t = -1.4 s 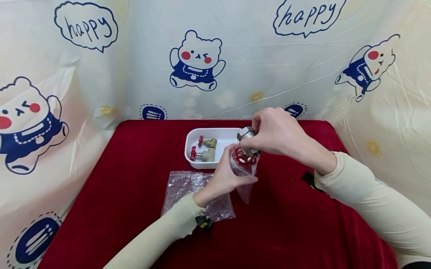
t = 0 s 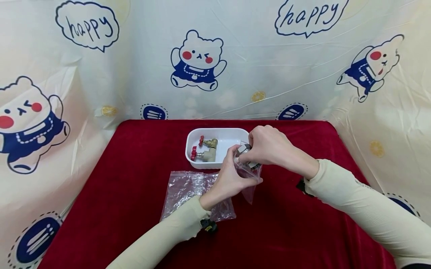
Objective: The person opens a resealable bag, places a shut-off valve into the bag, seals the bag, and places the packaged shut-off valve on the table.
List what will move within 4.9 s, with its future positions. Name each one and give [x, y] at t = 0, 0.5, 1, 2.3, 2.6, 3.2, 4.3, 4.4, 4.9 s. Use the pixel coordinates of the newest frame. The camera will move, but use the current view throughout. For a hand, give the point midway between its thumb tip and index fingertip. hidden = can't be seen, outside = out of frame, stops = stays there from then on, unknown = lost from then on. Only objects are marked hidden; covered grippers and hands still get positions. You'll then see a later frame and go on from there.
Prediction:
silver shut-off valve with red handwheel: [247, 157] [246, 161] [245, 163] hidden hidden [241, 177] stops
clear resealable bag: [249, 176] [249, 177] [249, 180] [246, 187] [246, 187] [244, 177] [245, 174] stops
left hand: [245, 161] [245, 161] [247, 160] [243, 164] [243, 165] [233, 150] [232, 152] [231, 153] [227, 154]
right hand: [241, 156] [244, 158] [242, 161] [238, 170] [238, 169] [244, 168] [256, 180] [258, 179] [262, 173]

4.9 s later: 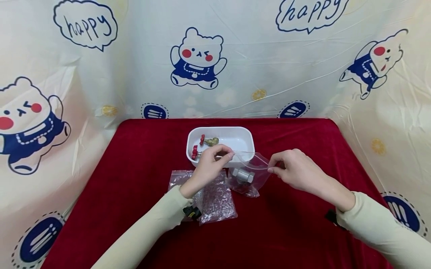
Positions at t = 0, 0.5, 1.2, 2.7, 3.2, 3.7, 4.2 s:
left hand: [228, 154] [226, 159] stops
right hand: [263, 173] [266, 166] [264, 160] [227, 161] [232, 161] [235, 161] [237, 162]

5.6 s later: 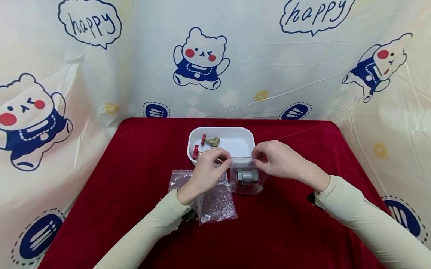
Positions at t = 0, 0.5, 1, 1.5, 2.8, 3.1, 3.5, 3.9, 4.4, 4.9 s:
right hand: [248, 161] [251, 163] [256, 163] [263, 163] [258, 162] [254, 164] [252, 164] [245, 165] stops

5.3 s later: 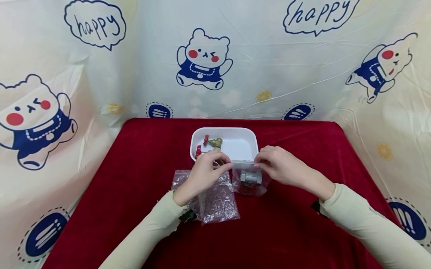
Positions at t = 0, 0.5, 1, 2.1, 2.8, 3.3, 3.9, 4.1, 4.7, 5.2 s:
silver shut-off valve with red handwheel: [251, 181] [257, 178] [265, 174] [275, 163] [285, 154] [294, 149] [304, 143] stops
clear resealable bag: [251, 178] [257, 175] [264, 170] [276, 159] [287, 151] [296, 146] [306, 139] [306, 138] stops
right hand: [249, 166] [255, 165] [265, 160] [278, 148] [290, 139] [299, 131] [310, 125] [311, 124] [313, 123] [299, 130]

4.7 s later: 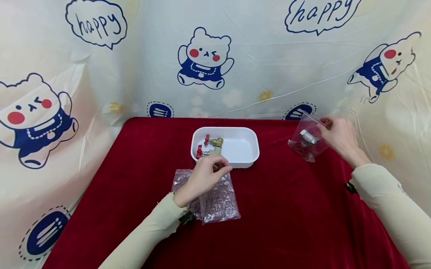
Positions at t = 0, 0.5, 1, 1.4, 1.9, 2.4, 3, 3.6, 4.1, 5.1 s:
clear resealable bag: [220, 197] [220, 197] [220, 197] [220, 197] [220, 197] [220, 197] [220, 197] [219, 197] [222, 196] [233, 196]
left hand: [225, 168] [221, 167] [216, 170] [206, 178] [193, 186] [187, 192] [191, 192] [192, 192] [197, 193] [210, 194]
right hand: [315, 123] [300, 130] [267, 160] [258, 174] [248, 183] [238, 189] [228, 187] [225, 189] [228, 189] [239, 178]

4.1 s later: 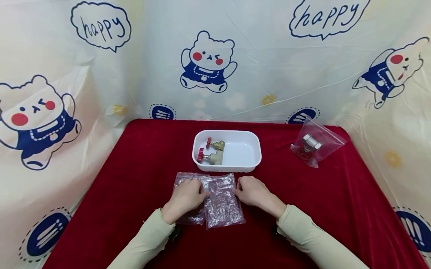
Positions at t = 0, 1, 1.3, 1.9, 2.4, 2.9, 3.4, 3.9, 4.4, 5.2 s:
clear resealable bag: [224, 201] [234, 201] [234, 202] [232, 205] [234, 201] [235, 195] [235, 193] [237, 184] [236, 185] [242, 187]
left hand: [198, 197] [212, 198] [212, 199] [215, 190] [221, 182] [224, 171] [227, 171] [227, 173] [231, 174] [232, 179]
right hand: [230, 193] [241, 183] [242, 182] [241, 186] [243, 182] [243, 187] [238, 195] [234, 191] [230, 178] [235, 180]

